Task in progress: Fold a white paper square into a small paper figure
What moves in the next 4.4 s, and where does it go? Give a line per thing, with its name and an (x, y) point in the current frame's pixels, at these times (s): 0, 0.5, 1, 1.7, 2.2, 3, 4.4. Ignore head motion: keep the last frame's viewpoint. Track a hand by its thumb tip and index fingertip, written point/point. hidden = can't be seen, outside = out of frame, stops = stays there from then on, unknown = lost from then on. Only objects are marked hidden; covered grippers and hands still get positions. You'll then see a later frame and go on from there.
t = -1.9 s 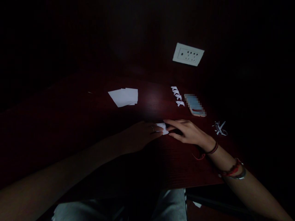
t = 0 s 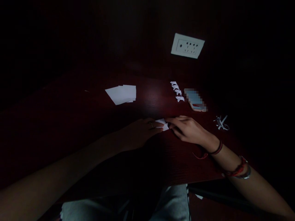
right hand: (173, 128)/(164, 121) (169, 128)/(164, 112) (169, 127)/(162, 115) (171, 131)/(162, 118) (173, 132)/(163, 122) (171, 127)/(164, 110) (166, 125)/(162, 113)

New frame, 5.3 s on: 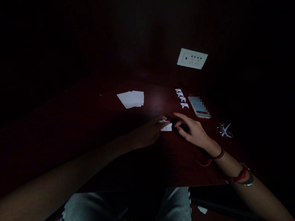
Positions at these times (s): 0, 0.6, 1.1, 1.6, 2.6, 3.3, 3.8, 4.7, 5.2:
small folded white paper: (166, 126) (167, 128) (167, 127) (167, 128) (167, 129) (161, 139) (167, 122) (169, 133) (166, 132)
left hand: (157, 129)/(172, 122) (159, 134)/(167, 130) (159, 134)/(168, 130) (158, 136)/(168, 130) (154, 134)/(169, 131) (154, 145)/(165, 132) (163, 120)/(165, 123) (161, 141)/(169, 137) (160, 140)/(169, 137)
right hand: (180, 128)/(175, 114) (173, 130)/(171, 114) (174, 131)/(172, 113) (172, 133)/(166, 120) (177, 135)/(169, 123) (173, 142)/(169, 119) (174, 129)/(179, 104) (175, 140)/(167, 126) (174, 139)/(164, 129)

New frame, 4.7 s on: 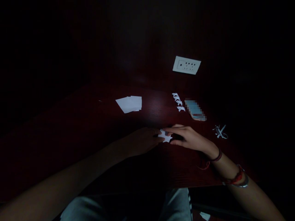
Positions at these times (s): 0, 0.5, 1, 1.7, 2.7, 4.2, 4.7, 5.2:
right hand: (171, 143)/(163, 130) (170, 142)/(161, 132) (169, 137)/(163, 125) (168, 138)/(166, 128) (168, 141)/(165, 138) (171, 140)/(165, 131) (175, 141)/(168, 134) (169, 137)/(164, 132)

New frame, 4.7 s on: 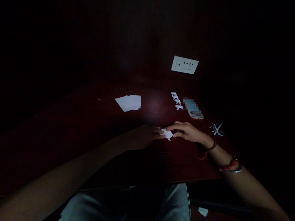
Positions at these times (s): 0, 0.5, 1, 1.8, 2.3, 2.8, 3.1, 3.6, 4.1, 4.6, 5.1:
left hand: (152, 138)/(167, 138) (159, 142)/(168, 139) (161, 143)/(170, 138) (146, 136)/(164, 137) (148, 138)/(163, 138) (149, 137)/(164, 137) (149, 137)/(165, 137) (150, 138)/(164, 137) (153, 139)/(165, 137) (153, 140)/(164, 136) (155, 139)/(164, 137)
right hand: (174, 137)/(166, 130) (167, 133)/(163, 129) (165, 133)/(163, 126) (171, 137)/(164, 134) (175, 127)/(173, 124) (164, 129)/(161, 119) (166, 129)/(161, 119) (167, 127)/(162, 121) (167, 129)/(162, 128) (169, 133)/(163, 126) (170, 134)/(169, 134)

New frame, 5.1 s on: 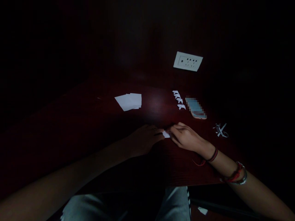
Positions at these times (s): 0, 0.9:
left hand: (156, 142)/(165, 139) (146, 123)/(153, 122)
right hand: (171, 136)/(170, 135) (168, 139)/(160, 127)

